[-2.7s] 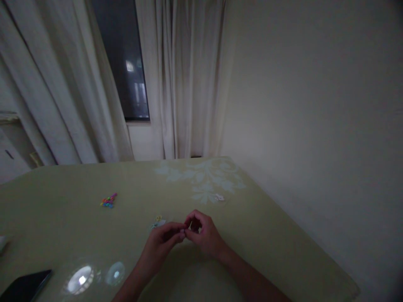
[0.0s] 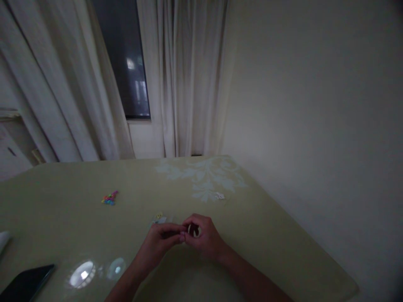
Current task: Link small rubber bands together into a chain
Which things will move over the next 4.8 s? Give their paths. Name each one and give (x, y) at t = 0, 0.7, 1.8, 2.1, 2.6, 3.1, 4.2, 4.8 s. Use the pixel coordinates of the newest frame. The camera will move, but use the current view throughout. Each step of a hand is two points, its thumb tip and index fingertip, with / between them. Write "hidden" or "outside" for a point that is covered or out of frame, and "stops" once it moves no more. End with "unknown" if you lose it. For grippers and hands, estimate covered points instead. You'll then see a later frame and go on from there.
pink and white rubber band chain: (185, 232) (185, 234) (184, 234) (184, 235) (186, 239) (183, 241) (187, 228) (185, 228)
left hand: (186, 238)/(188, 232) (186, 239)/(189, 234) (186, 240)/(188, 234) (185, 241)/(188, 234) (188, 245)/(194, 234) (186, 251)/(183, 238) (183, 228)/(190, 224) (182, 226)/(183, 226)
right hand: (182, 236)/(182, 232) (181, 237)/(183, 234) (181, 237)/(181, 234) (182, 238)/(181, 234) (182, 243)/(186, 234) (177, 244)/(184, 234) (182, 229)/(181, 226) (182, 227)/(181, 226)

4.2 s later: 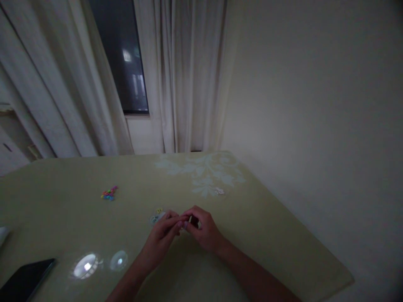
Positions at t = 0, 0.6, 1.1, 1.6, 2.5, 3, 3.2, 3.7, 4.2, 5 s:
pink and white rubber band chain: (186, 222) (185, 222) (188, 218) (188, 222) (188, 231) (187, 238) (186, 236) (186, 239) (186, 238) (189, 240)
left hand: (183, 222)/(190, 218) (182, 221)/(183, 220) (183, 224)/(187, 218) (184, 229)/(192, 221) (187, 237)/(191, 228) (193, 244)/(197, 230) (191, 243)/(195, 229) (192, 244)/(192, 236) (189, 246)/(191, 234) (192, 246)/(195, 239)
right hand: (181, 223)/(181, 220) (182, 222)/(180, 220) (185, 220)/(183, 218) (184, 226)/(181, 221) (180, 234)/(179, 227) (180, 238)/(181, 231) (179, 236)/(181, 230) (177, 241)/(178, 231) stops

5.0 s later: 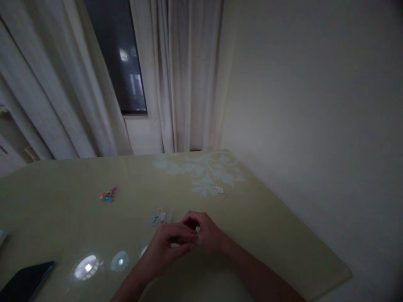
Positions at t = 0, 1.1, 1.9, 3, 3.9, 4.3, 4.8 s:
left hand: (193, 246)/(196, 239) (191, 242)/(191, 233) (198, 250)/(200, 236) (194, 246)/(196, 239) (193, 245)/(195, 230) (193, 245)/(194, 238) (191, 247)/(194, 238)

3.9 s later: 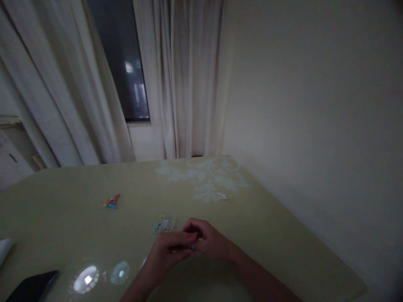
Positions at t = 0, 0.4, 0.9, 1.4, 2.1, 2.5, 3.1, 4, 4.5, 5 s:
left hand: (196, 254)/(198, 238) (196, 254)/(197, 247) (195, 257)/(197, 247) (196, 256)/(199, 247) (197, 256)/(199, 243) (196, 256)/(198, 247) (196, 254)/(198, 243) (192, 250)/(194, 231) (190, 248)/(193, 240) (190, 246)/(192, 234)

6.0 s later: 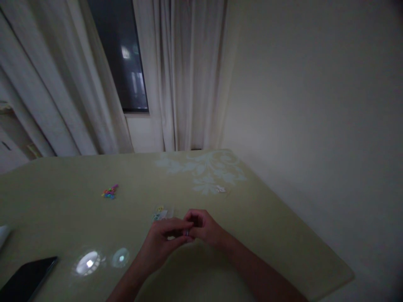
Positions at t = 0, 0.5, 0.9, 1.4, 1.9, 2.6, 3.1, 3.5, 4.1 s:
left hand: (192, 238)/(194, 229) (194, 240)/(196, 221) (187, 236)/(190, 215) (187, 234)/(191, 226) (189, 236)/(192, 231) (190, 235)/(193, 228) (191, 235)/(194, 227) (189, 235)/(191, 224) (189, 233)/(191, 220)

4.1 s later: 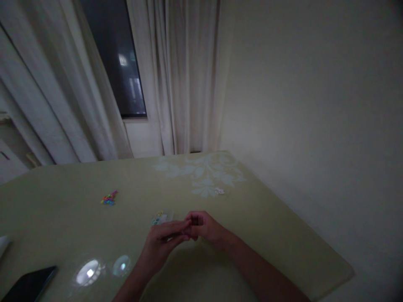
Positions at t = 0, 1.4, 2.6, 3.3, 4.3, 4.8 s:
clear plastic rubber band container: (162, 218) (162, 218) (162, 218) (162, 218) (176, 230) (186, 232)
clear plastic lid with white label: (220, 191) (220, 191) (220, 191) (220, 191) (185, 226) (191, 228)
left hand: (189, 236)/(191, 223) (164, 213)/(166, 216) (163, 217)/(165, 218) (164, 218)/(166, 219) (178, 231)/(182, 213) (184, 244)/(189, 221)
right hand: (185, 232)/(186, 227) (210, 189)/(213, 195) (220, 186)/(220, 191) (217, 195)/(220, 189) (183, 239)/(182, 221) (193, 246)/(188, 222)

